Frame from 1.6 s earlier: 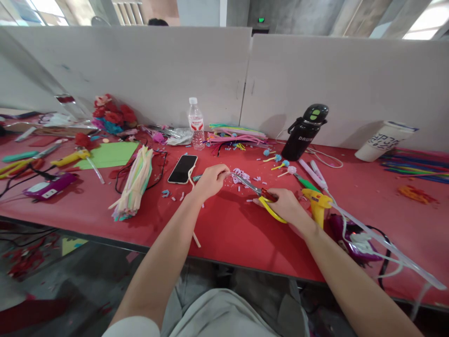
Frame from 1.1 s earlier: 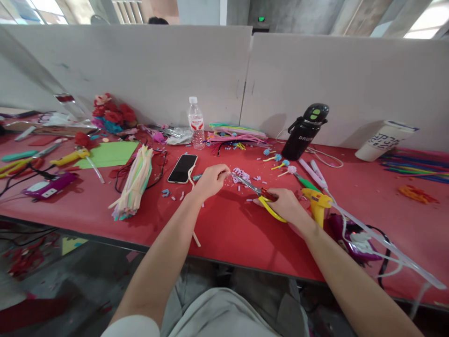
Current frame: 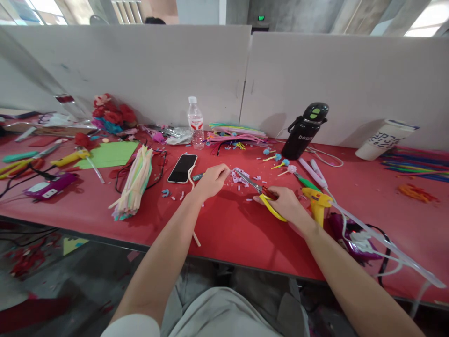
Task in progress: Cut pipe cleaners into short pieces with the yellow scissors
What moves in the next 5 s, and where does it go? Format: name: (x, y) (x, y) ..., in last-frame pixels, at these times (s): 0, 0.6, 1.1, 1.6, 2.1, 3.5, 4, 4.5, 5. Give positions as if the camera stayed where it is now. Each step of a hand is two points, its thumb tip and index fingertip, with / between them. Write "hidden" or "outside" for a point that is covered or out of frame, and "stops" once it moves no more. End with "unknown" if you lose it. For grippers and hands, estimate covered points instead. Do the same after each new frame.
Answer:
short pink pipe cleaner piece: (232, 170) (231, 171) (231, 170) (231, 171) (231, 171) (232, 171) (232, 171) (229, 174) (211, 199)
left hand: (229, 171)/(226, 179) (229, 171)/(227, 179) (229, 170)/(226, 179) (230, 170)/(227, 179) (230, 170)/(227, 178) (231, 172)/(228, 178) (230, 172)/(228, 178) (228, 176)/(225, 182) (212, 187)/(206, 194)

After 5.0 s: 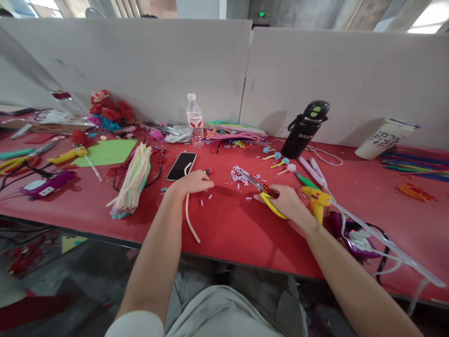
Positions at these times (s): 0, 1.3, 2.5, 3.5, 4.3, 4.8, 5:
short pink pipe cleaner piece: hidden (237, 183) (230, 165) (234, 166) stops
left hand: (211, 185)/(205, 192) (237, 185)/(238, 187) (230, 166)/(230, 168) (233, 166)/(233, 172) stops

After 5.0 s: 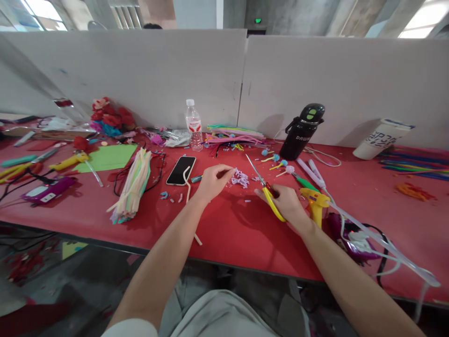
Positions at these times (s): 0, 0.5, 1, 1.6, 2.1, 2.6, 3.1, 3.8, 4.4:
left hand: (235, 171)/(235, 173) (227, 166)/(227, 174) stops
right hand: (258, 192)/(275, 200) (256, 196)/(274, 199) stops

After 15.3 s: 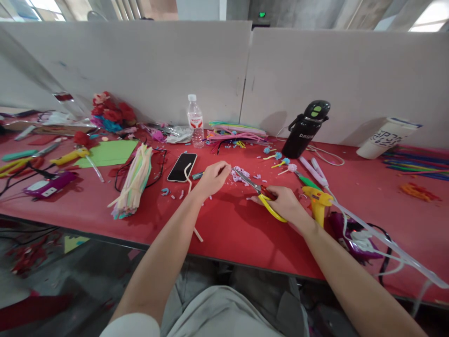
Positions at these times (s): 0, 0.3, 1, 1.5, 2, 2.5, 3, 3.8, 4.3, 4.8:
short pink pipe cleaner piece: (232, 168) (232, 168) (231, 166) (231, 166) (232, 167) (228, 174) (211, 191) hidden hidden hidden
short pink pipe cleaner piece: hidden hidden hidden hidden hidden hidden hidden (245, 183) (232, 167) (231, 166)
left hand: (231, 166)/(228, 176) (231, 166)/(228, 176) (229, 164)/(225, 175) (231, 166)/(227, 175) (231, 166)/(228, 176) (226, 174)/(221, 182) (222, 181)/(219, 185) (247, 187)/(246, 188) (233, 170)/(233, 169) (230, 165)/(229, 170)

